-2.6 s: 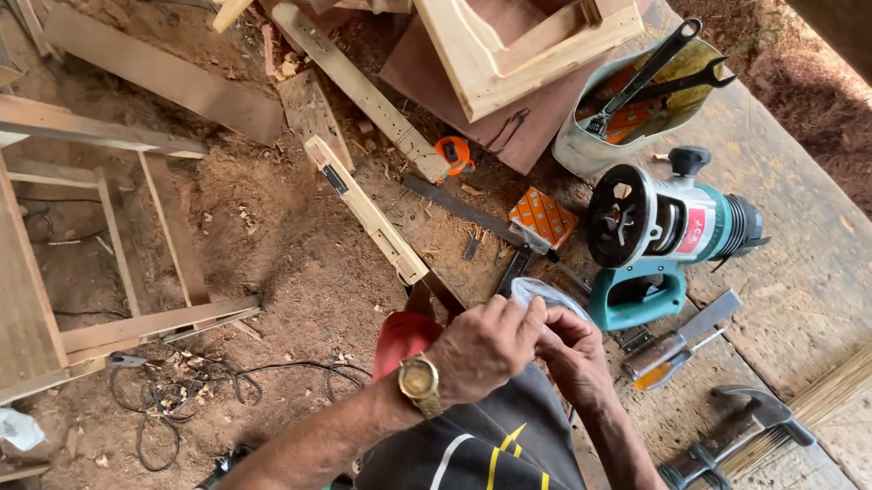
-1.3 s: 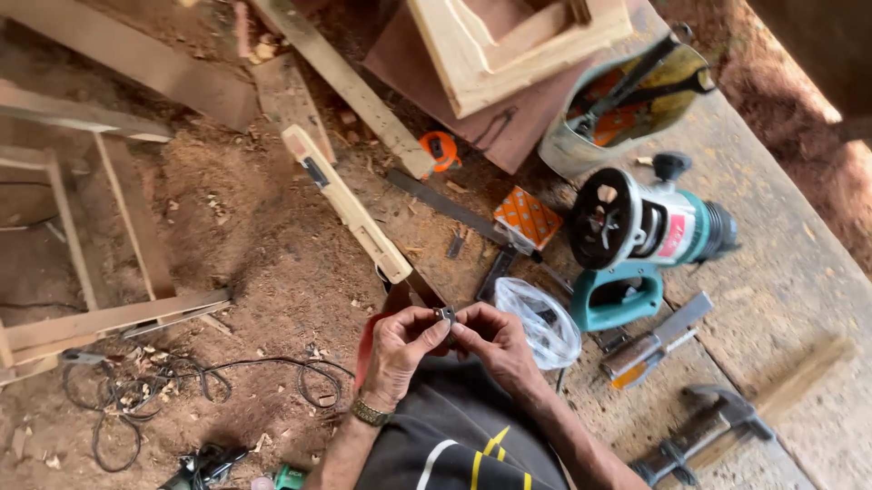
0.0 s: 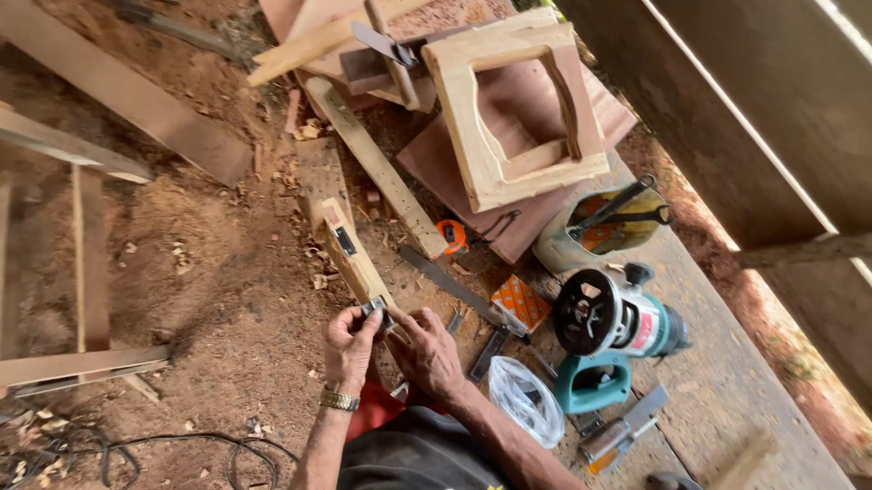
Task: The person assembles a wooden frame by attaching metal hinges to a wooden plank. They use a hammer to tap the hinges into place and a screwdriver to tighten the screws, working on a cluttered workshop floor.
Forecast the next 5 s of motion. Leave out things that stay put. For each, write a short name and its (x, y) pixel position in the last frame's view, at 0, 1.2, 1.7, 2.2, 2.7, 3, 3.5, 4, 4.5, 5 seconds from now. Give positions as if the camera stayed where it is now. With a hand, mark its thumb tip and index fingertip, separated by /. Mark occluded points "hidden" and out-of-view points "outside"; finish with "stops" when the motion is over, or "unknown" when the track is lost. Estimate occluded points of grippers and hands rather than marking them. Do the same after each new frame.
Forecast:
small metal hinge: (376, 312) (379, 305) (379, 305) (384, 304) (381, 308) (392, 307) (394, 305) (392, 304) (399, 306) (396, 314)
left hand: (378, 312)/(378, 313) (379, 312)/(374, 319) (377, 314)/(376, 319) (385, 312)/(376, 319) (384, 310)/(378, 308) (389, 304)/(382, 303) (393, 301)/(385, 296) (391, 302)/(385, 299) (397, 305)/(392, 304) (396, 312)/(392, 311)
right hand: (392, 341)/(393, 309) (394, 317)/(402, 299) (394, 313)/(401, 306) (395, 312)/(404, 308) (431, 333)/(436, 319) (547, 407)/(548, 396) (543, 400)/(547, 399) (543, 399)/(541, 391) (551, 405)/(554, 400) (564, 396)/(557, 390)

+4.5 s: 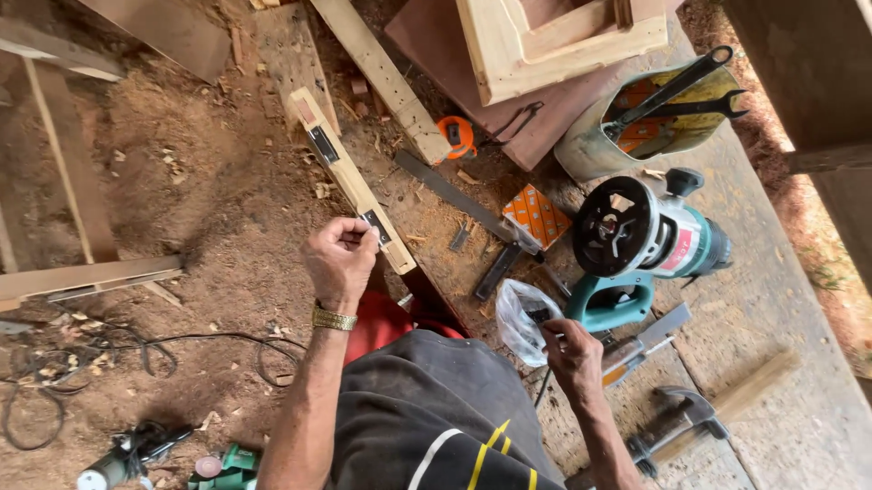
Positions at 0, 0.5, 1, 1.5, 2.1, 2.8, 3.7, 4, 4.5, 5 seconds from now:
small metal hinge: (373, 229) (370, 238) (373, 244) (365, 239) (364, 244) (366, 241) (366, 242) (367, 239) (366, 240) (370, 233)
small dark screw: hidden (544, 327) (381, 239) (369, 233) (357, 237) (360, 234) (358, 233) (362, 232) (360, 234) hidden
left hand: (371, 229)/(366, 228) (370, 237)/(365, 235) (372, 244)/(363, 246) (367, 248)/(360, 240) (367, 249)/(364, 243) (371, 250)/(361, 238) (372, 249)/(363, 237) (372, 248)/(364, 238) (373, 248)/(365, 240) (376, 237)/(369, 234)
right hand: (543, 330)/(547, 326) (558, 322)/(551, 316) (388, 245)/(387, 235) (379, 240)/(373, 229) (370, 239)/(363, 230) (372, 242)/(363, 228) (375, 246)/(360, 225) (378, 245)/(369, 228) (383, 247)/(364, 227) (483, 257)/(488, 240)

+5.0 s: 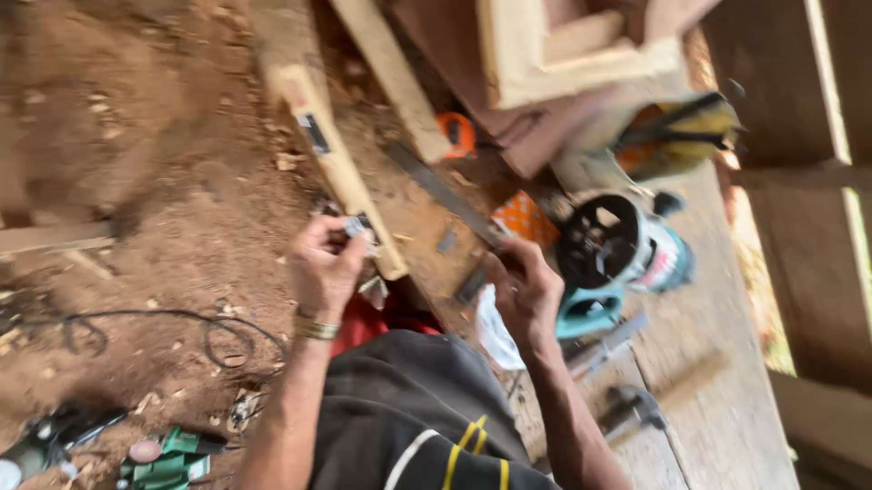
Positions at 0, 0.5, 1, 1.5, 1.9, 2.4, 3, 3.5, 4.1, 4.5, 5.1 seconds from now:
small dark screw: hidden hidden hidden (535, 332) hidden hidden hidden hidden (373, 242) (372, 231) (372, 239)
left hand: (367, 236)/(358, 230) (368, 220)/(354, 212) (372, 216)/(358, 210) (370, 218)/(360, 216) (362, 220)/(356, 224) (366, 225)/(358, 227) (366, 227)/(357, 227) (362, 228)/(354, 230) (359, 225)/(350, 229) stops
right hand: (481, 269)/(489, 253) (525, 327)/(529, 317) (521, 328)/(526, 321) (537, 336)/(537, 333) (433, 280)/(435, 274) (390, 259)/(383, 245) (387, 260)/(381, 248) (380, 259)/(380, 250) (374, 253)/(380, 242) (378, 257)/(377, 238) (389, 251)/(378, 238)

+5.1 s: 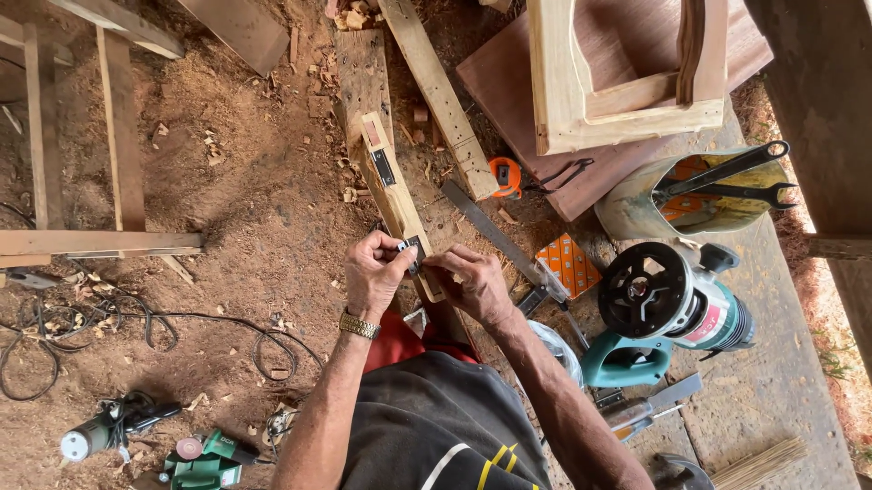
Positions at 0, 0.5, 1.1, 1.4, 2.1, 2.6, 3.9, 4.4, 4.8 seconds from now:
small metal hinge: (410, 253) (405, 249) (406, 250) (413, 250) (415, 251) (439, 251) (437, 262) stops
yellow and black screwdriver: hidden hidden hidden hidden hidden (699, 452) (395, 206) (388, 197) (367, 184)
small dark screw: (422, 261) (408, 242) (407, 243) hidden hidden hidden hidden hidden hidden
left hand: (411, 247)/(405, 248) (410, 250)/(405, 248) (412, 249)/(405, 249) (416, 250)/(407, 250) (419, 250)/(406, 243) (442, 243)/(426, 243) (441, 252)/(431, 257) stops
right hand: (437, 274)/(428, 261) (424, 252)/(414, 238) (424, 252)/(418, 238) (427, 259)/(422, 237) (664, 479)/outside (673, 459)/(674, 464) (455, 289)/(457, 266) (471, 300)/(453, 262) (462, 286)/(445, 259)

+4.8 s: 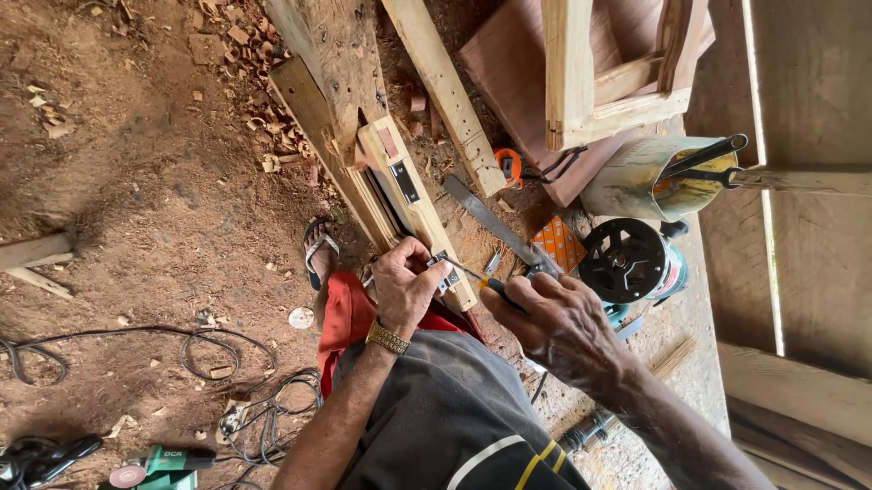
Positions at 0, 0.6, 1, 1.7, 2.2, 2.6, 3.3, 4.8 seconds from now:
yellow and black screwdriver: (490, 284) (487, 280) (479, 274) (480, 262) (488, 268) (488, 266) (487, 257) (489, 273)
right hand: (507, 318)/(485, 291) (505, 312)/(483, 288) (501, 300)/(490, 287) (501, 271)/(508, 270) (528, 298)/(485, 271) (489, 280)/(502, 280) (493, 280)/(497, 271) (502, 293)/(508, 267)

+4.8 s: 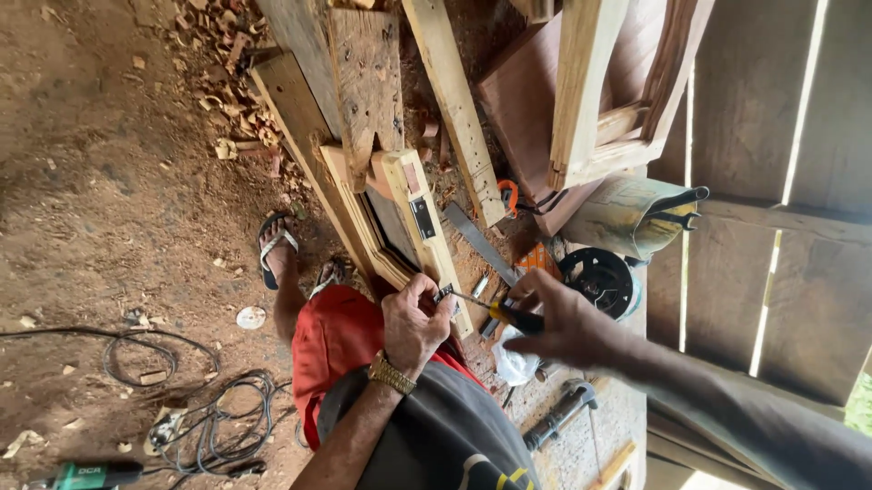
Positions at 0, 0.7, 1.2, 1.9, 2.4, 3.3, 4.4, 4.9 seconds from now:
right hand: (513, 336)/(516, 307) (516, 344)/(505, 303) (502, 320)/(500, 307) (511, 328)/(509, 312) (514, 348)/(494, 309) (512, 339)/(481, 315) (495, 321)/(498, 315) (519, 335)/(492, 299)

